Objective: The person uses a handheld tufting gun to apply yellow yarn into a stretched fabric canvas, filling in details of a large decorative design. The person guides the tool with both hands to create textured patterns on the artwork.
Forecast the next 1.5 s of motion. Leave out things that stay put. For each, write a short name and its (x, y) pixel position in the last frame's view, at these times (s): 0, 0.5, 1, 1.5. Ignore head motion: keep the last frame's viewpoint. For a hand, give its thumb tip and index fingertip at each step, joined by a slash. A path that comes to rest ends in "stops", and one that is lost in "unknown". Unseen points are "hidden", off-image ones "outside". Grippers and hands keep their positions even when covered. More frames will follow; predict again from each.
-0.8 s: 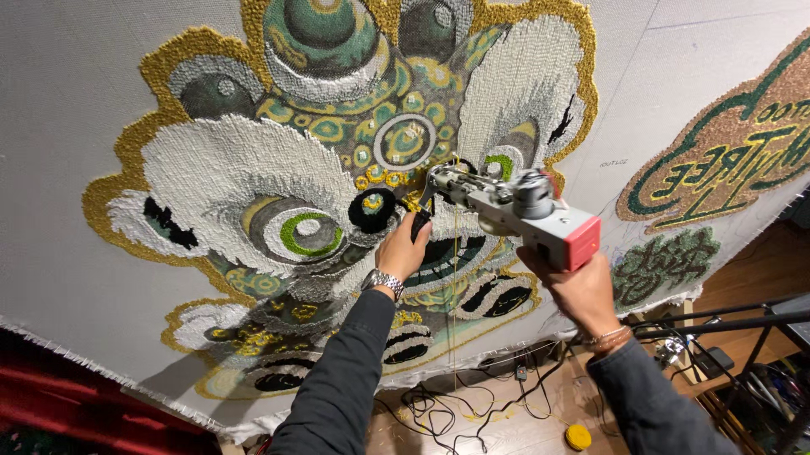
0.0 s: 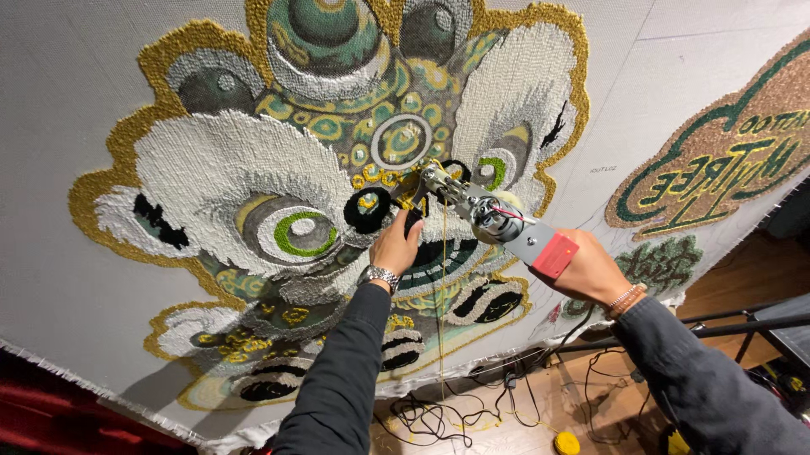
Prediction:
right hand: (535, 264)/(547, 254) (530, 261)/(543, 254) (522, 262)/(534, 252) (515, 267)/(512, 242)

